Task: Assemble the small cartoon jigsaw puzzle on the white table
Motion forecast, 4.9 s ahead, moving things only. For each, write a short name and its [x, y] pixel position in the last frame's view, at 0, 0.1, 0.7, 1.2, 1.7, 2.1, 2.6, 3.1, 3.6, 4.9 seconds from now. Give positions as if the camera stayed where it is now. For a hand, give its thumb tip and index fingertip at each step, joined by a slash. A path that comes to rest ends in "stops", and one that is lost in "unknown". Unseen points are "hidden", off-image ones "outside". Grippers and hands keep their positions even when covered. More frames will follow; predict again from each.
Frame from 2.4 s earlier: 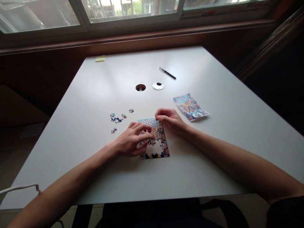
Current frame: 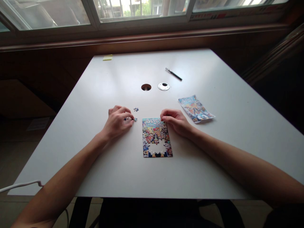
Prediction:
small multicolored jigsaw piece: [135, 119] [136, 119] [156, 133] hidden hidden hidden hidden hidden hidden hidden
left hand: [132, 120]/[133, 120] [132, 120]/[133, 121] [153, 135]/[154, 138] [158, 140]/[163, 142] [158, 139]/[163, 141] [159, 143]/[164, 142] [158, 145]/[163, 144] [157, 146]/[164, 144] [153, 142]/[164, 138] [98, 100]/[96, 105]
right hand: [162, 119]/[162, 121] [162, 118]/[162, 121] [163, 118]/[163, 120] [162, 117]/[163, 120] [163, 117]/[163, 120] [163, 117]/[163, 120] [163, 118]/[163, 120] [163, 118]/[163, 120] [163, 118]/[163, 120] [167, 116]/[168, 118]

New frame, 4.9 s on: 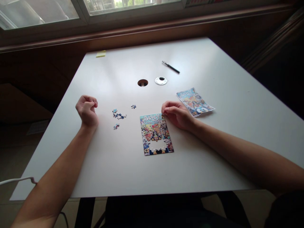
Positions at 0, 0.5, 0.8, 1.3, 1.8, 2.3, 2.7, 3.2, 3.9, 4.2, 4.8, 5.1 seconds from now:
left hand: [92, 99]/[91, 105] [94, 100]/[93, 104] [94, 100]/[93, 105] [96, 102]/[94, 106] [96, 102]/[95, 107] [99, 103]/[96, 108] [101, 107]/[99, 108] [103, 108]/[102, 108] [110, 111]/[110, 112] [114, 116]/[112, 115] [114, 115]/[114, 115] [116, 115]/[116, 115]

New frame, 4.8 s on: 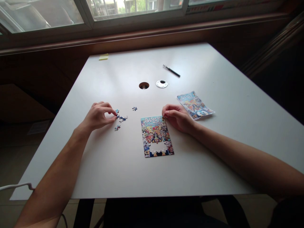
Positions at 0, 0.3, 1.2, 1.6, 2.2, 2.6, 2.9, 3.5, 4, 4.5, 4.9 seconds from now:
small dark blue jigsaw piece: [117, 117] [119, 116] [146, 138] [152, 144] [153, 145] stops
left hand: [115, 116]/[115, 117] [118, 117]/[117, 116] [145, 138]/[145, 137] [150, 143]/[149, 143] [153, 146]/[148, 143] [152, 145]/[149, 143] [151, 144]/[149, 143] [153, 145]/[149, 145] [152, 148]/[150, 148] [143, 136]/[147, 132] [107, 106]/[108, 103]

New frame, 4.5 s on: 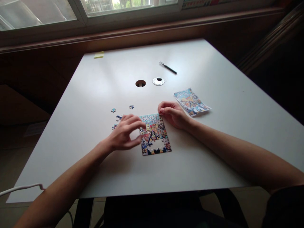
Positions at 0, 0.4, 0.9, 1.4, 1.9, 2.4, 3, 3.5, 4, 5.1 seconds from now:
small blue and red jigsaw piece: [114, 127] [114, 127] [114, 127] [114, 127] [114, 127] [116, 127] [121, 128] [128, 130] [130, 130] [134, 125]
left hand: [140, 134]/[144, 130] [104, 105]/[104, 102] [108, 106]/[109, 105] [110, 106]/[112, 105] [113, 117]/[116, 119] [115, 127]/[118, 126] [118, 128]/[120, 127] [125, 129]/[126, 129] [126, 130]/[127, 130] [132, 126]/[133, 128]

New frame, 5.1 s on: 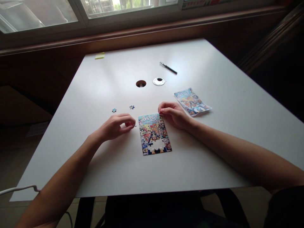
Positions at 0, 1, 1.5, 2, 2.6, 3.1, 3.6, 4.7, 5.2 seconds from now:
small blue and red jigsaw piece: [134, 125] [153, 139] [157, 143] [156, 143] hidden hidden hidden hidden hidden
left hand: [132, 126]/[134, 128] [151, 141]/[154, 142] [154, 146]/[157, 145] [155, 145]/[156, 144] [154, 144]/[155, 144] [152, 145]/[155, 146] [152, 146]/[154, 146] [113, 115]/[118, 108] [112, 113]/[116, 106]

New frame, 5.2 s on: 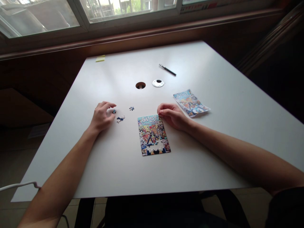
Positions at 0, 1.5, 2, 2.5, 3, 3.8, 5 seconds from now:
small blue and white jigsaw piece: [132, 108] [130, 117] [129, 118] [130, 120] [130, 120] [142, 126] hidden
left hand: [112, 114]/[116, 108] [130, 118]/[128, 117] [129, 120]/[130, 119] [130, 122]/[127, 121] [127, 121]/[128, 122] [141, 128]/[141, 127] [159, 142]/[157, 140]

